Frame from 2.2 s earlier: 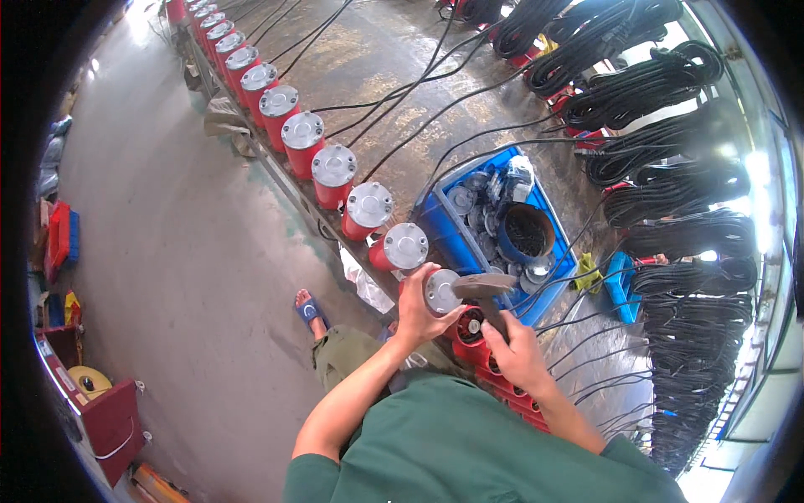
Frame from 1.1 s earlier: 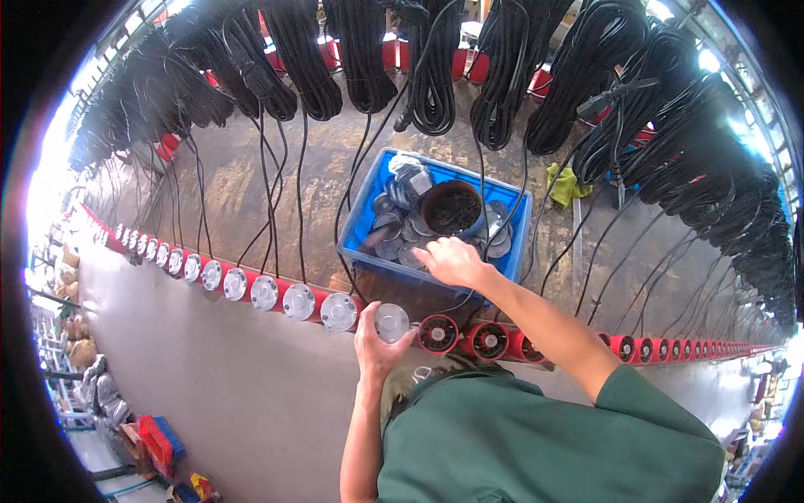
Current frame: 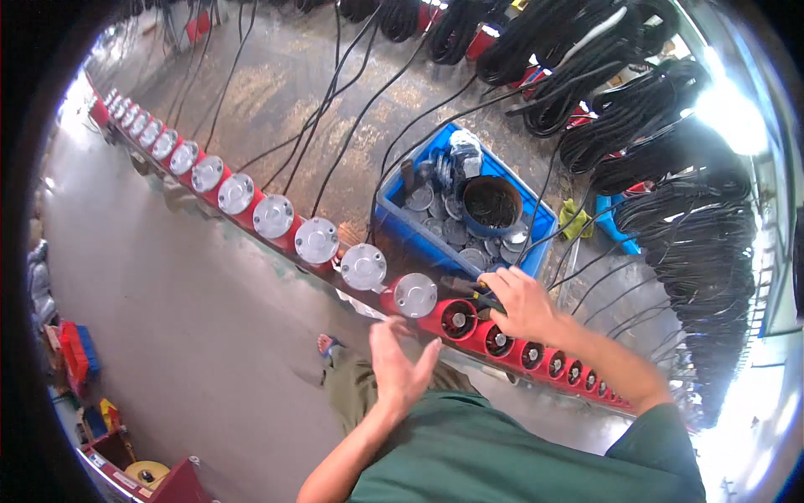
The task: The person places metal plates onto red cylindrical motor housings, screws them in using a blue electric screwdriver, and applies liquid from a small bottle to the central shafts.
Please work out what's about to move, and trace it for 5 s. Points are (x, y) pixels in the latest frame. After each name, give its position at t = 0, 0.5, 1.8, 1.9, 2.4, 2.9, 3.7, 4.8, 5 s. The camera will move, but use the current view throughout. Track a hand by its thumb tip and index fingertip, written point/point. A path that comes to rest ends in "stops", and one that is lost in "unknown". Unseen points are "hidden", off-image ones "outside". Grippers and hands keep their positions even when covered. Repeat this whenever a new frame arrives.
green-handled pliers: (475, 290) (459, 289) (454, 311) (456, 312) (442, 288) (427, 305) (445, 285) (429, 285) (432, 304)
left hand: (442, 345)/(410, 324) (440, 314)/(409, 270) stops
right hand: (494, 311)/(483, 279) (492, 279)/(465, 265) (469, 347)/(475, 341) (471, 348)/(480, 342) (495, 285)/(450, 264) (454, 348)/(448, 338) (485, 287)/(465, 268) (469, 314)/(466, 294) (467, 331)/(467, 316)

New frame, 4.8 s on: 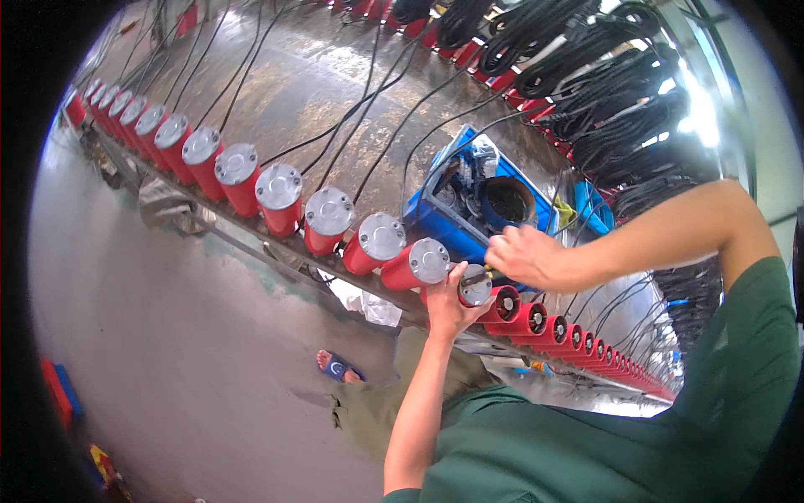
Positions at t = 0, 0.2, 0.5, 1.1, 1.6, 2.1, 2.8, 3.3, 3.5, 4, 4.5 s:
green-handled pliers: (484, 275) (491, 292) (492, 287) (485, 296) (504, 230) (489, 204) hidden hidden hidden hidden hidden
left hand: (491, 299)/(467, 262) (489, 301)/(464, 264) (488, 303)/(464, 266) (473, 301)/(455, 269) (440, 288)/(436, 272) (750, 426)/(763, 408) (709, 385)/(715, 365) (696, 397)/(700, 376) (697, 403)/(699, 382) (692, 390)/(692, 367) (713, 342)/(708, 318)
right hand: (524, 297)/(519, 280) (527, 311)/(525, 299) (514, 281)/(510, 270) (469, 290)/(468, 307) (501, 250)/(495, 245) (493, 218)/(476, 220) (533, 215)/(525, 213) (494, 199)/(492, 190) (486, 205)/(484, 197) (493, 204)/(489, 199) (576, 269)/(573, 267)

